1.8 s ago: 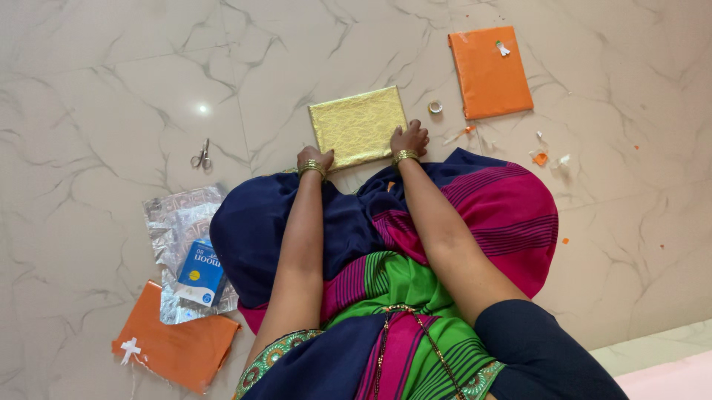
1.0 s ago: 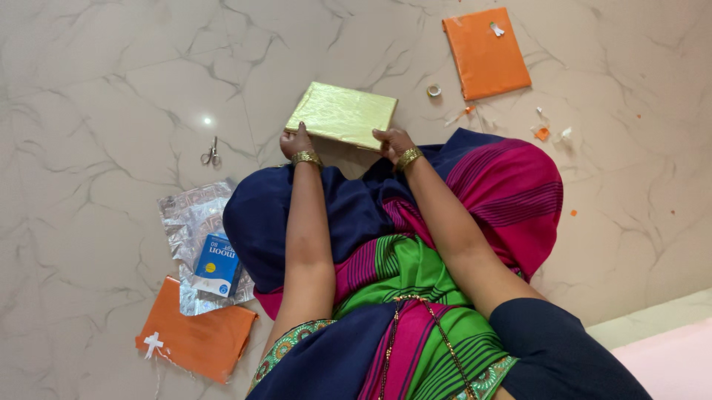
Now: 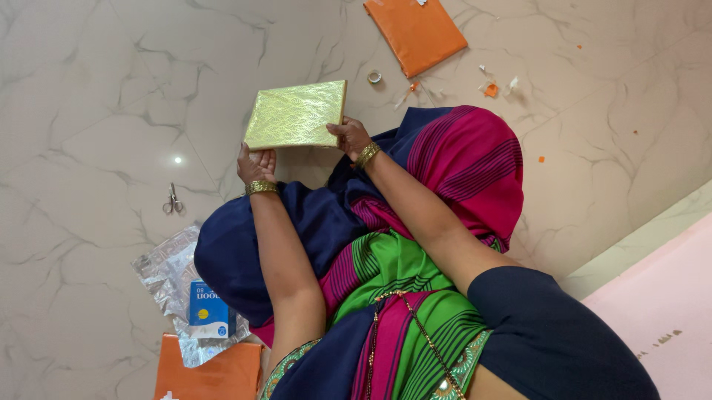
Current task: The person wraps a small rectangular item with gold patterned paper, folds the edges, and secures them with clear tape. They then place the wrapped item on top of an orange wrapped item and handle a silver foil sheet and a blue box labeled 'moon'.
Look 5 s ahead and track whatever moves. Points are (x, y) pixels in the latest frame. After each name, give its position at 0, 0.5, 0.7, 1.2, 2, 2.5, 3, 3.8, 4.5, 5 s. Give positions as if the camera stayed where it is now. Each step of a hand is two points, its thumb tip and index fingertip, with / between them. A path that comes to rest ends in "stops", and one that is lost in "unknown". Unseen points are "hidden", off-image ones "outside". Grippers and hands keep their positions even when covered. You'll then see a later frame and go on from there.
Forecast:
gold wrapped package: (296, 114) (373, 27) outside outside (418, 6) (415, 7) (415, 12) (417, 29) stops
left hand: (241, 143)/(248, 142) (250, 141)/(253, 143) (250, 141)/(251, 143) (252, 143)/(252, 143) (255, 140)/(256, 141) (260, 139)/(258, 141) (263, 141)/(261, 142) (268, 141)/(268, 142) (271, 142)/(270, 144) (272, 145)/(272, 146)
right hand: (328, 124)/(325, 121) (394, 35)/(395, 36) (430, 4)/(431, 3) (429, 12)/(430, 18) (416, 37)/(416, 34) (414, 41)/(414, 41) (424, 51)/(434, 55) (403, 71)/(403, 72) (470, 28)/(465, 26) (464, 26)/(467, 24)

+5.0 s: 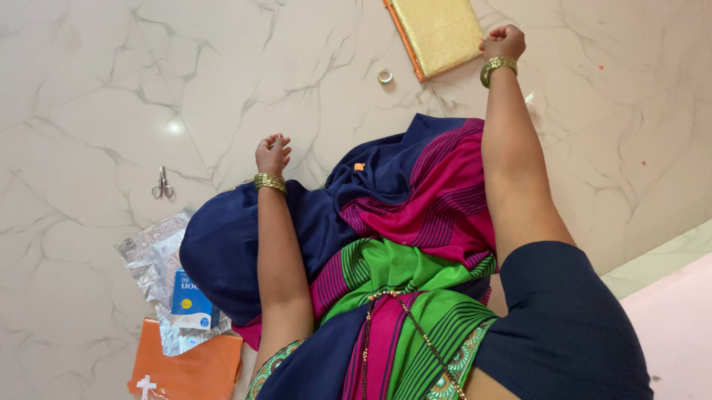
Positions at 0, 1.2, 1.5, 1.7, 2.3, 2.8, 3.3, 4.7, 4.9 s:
left hand: (281, 135)/(281, 136) (316, 159)/(319, 159) (317, 164)/(315, 158) (320, 161)/(321, 160) (321, 160)/(323, 158) (305, 161)/(307, 162) (307, 163)/(310, 163) (287, 164)/(285, 164) (323, 164)/(324, 163)
right hand: (487, 36)/(490, 34) (327, 148)/(326, 143) (332, 144)/(330, 141) (332, 146)/(330, 143) (332, 156)/(330, 156) (334, 151)/(334, 152) (328, 164)/(318, 150) (329, 148)/(331, 146) (324, 149)/(325, 148)

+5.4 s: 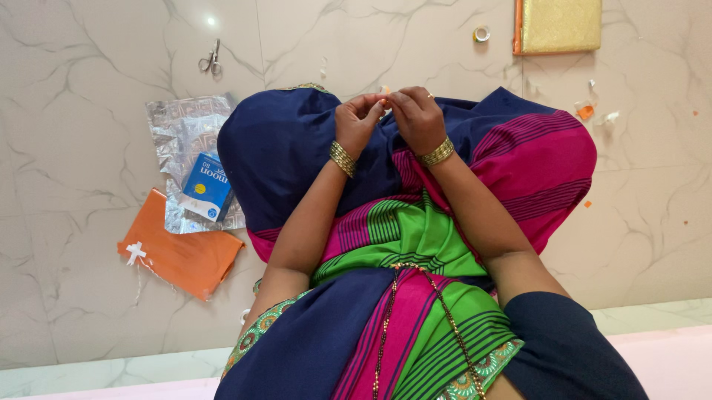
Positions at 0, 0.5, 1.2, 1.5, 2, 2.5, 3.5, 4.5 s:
orange paper scrap with clear tape: (385, 92) (382, 94) (390, 104) (394, 106) (399, 103) (397, 104) (403, 98) (424, 84)
left hand: (382, 104)/(385, 96) (379, 102)/(382, 99) (384, 105)/(385, 105) (386, 108)/(389, 107) (388, 110)/(392, 111) (377, 99)/(389, 108) (392, 108)/(391, 110) (390, 113)/(386, 118)
right hand: (393, 101)/(393, 94) (390, 103)/(388, 99) (394, 100)/(392, 103) (398, 99)/(395, 105) (405, 96)/(401, 102) (402, 96)/(401, 101) (409, 88)/(406, 95) (434, 74)/(431, 79)

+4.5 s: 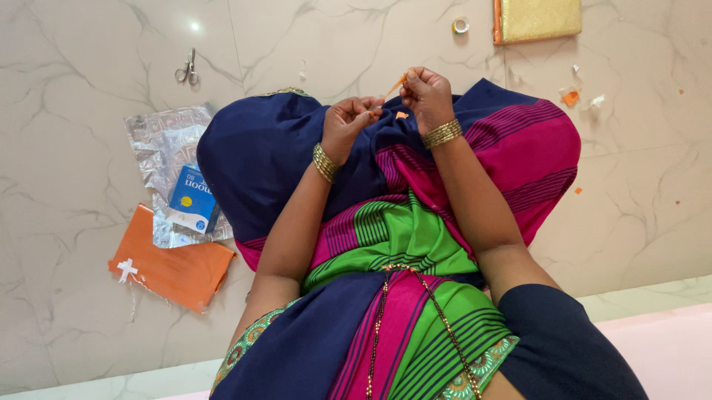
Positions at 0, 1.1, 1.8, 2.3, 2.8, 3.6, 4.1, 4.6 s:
orange paper scrap with clear tape: (399, 82) (491, 56) (590, 75) stops
left hand: (369, 113)/(365, 118) (368, 111)/(362, 115) (362, 113)/(356, 118) (362, 116)/(359, 118) (339, 89)/(368, 107) (360, 98)/(371, 102) (363, 101)/(371, 104) (370, 111)/(374, 108)
right hand: (410, 71)/(407, 76) (524, 38)/(519, 36) (415, 93)/(416, 68) (376, 108)/(373, 107) (379, 106)/(386, 103) (534, 27)/(544, 30) (526, 47)/(540, 45) (527, 46)/(555, 42)

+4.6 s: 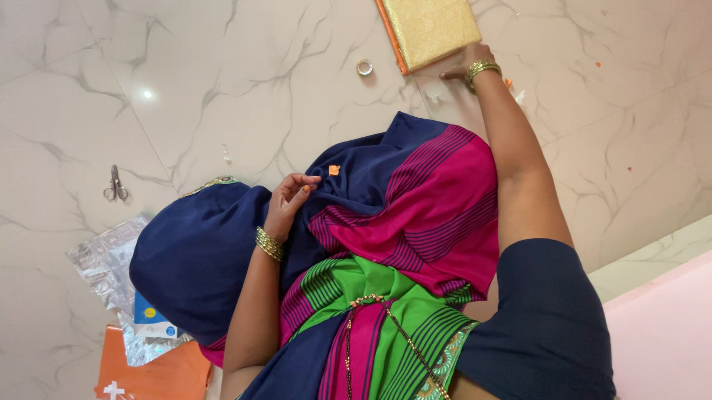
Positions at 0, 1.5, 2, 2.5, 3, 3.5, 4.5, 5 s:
blue 'moon' box: (155, 311) (155, 311) (155, 311) (155, 311) (155, 311) (155, 311) (155, 311) (139, 299)
left hand: (309, 187)/(313, 182) (315, 183)/(318, 180) (314, 183)/(316, 181) (295, 179)/(312, 178) outside outside (179, 307)/(153, 330) (173, 290)/(176, 299)
right hand: (441, 79)/(464, 68) (477, 86)/(474, 65) (460, 96)/(450, 69) (475, 98)/(469, 89) (396, 116)/(391, 100) (357, 139)/(350, 126) stops

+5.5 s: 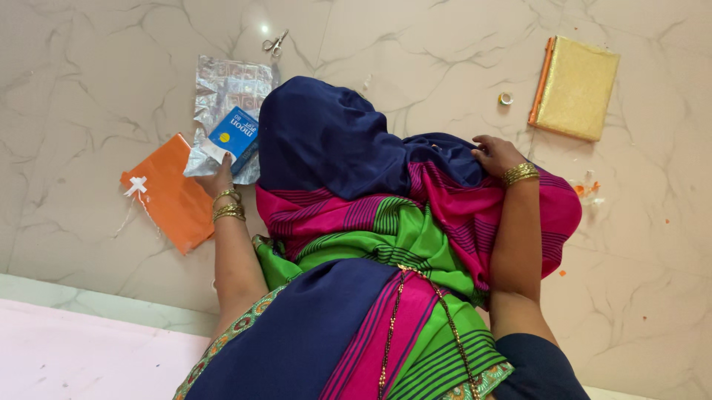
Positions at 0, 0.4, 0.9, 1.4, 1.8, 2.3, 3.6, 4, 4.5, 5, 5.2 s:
silver foil sheet: (231, 118) (210, 118) (205, 113) (288, 17) (419, 62) (432, 106) (441, 89) (441, 86) (433, 89) stops
blue 'moon' box: (233, 138) (215, 134) (212, 132) (328, 19) (448, 45) (410, 107) (439, 76) (420, 89) (417, 85) (412, 96) (416, 97)
left hand: (227, 150)/(198, 159) (198, 143)/(178, 155) (192, 138)/(169, 146) (302, 28)/(273, 14) (393, 40)/(400, 22) (394, 83)/(376, 81) (387, 103)/(387, 95) (397, 114)/(381, 92) (405, 134)/(390, 111) (410, 142)/(405, 130) (390, 131)/(377, 118)
right hand: (474, 152)/(477, 139) (476, 152)/(477, 139) (474, 151)/(476, 138) (473, 153)/(476, 141) (472, 156)/(475, 143) (472, 158)/(475, 147) (418, 103)/(459, 81) (412, 111)/(446, 80) (424, 98)/(454, 78) (444, 92)/(460, 78) (411, 119)/(441, 93)

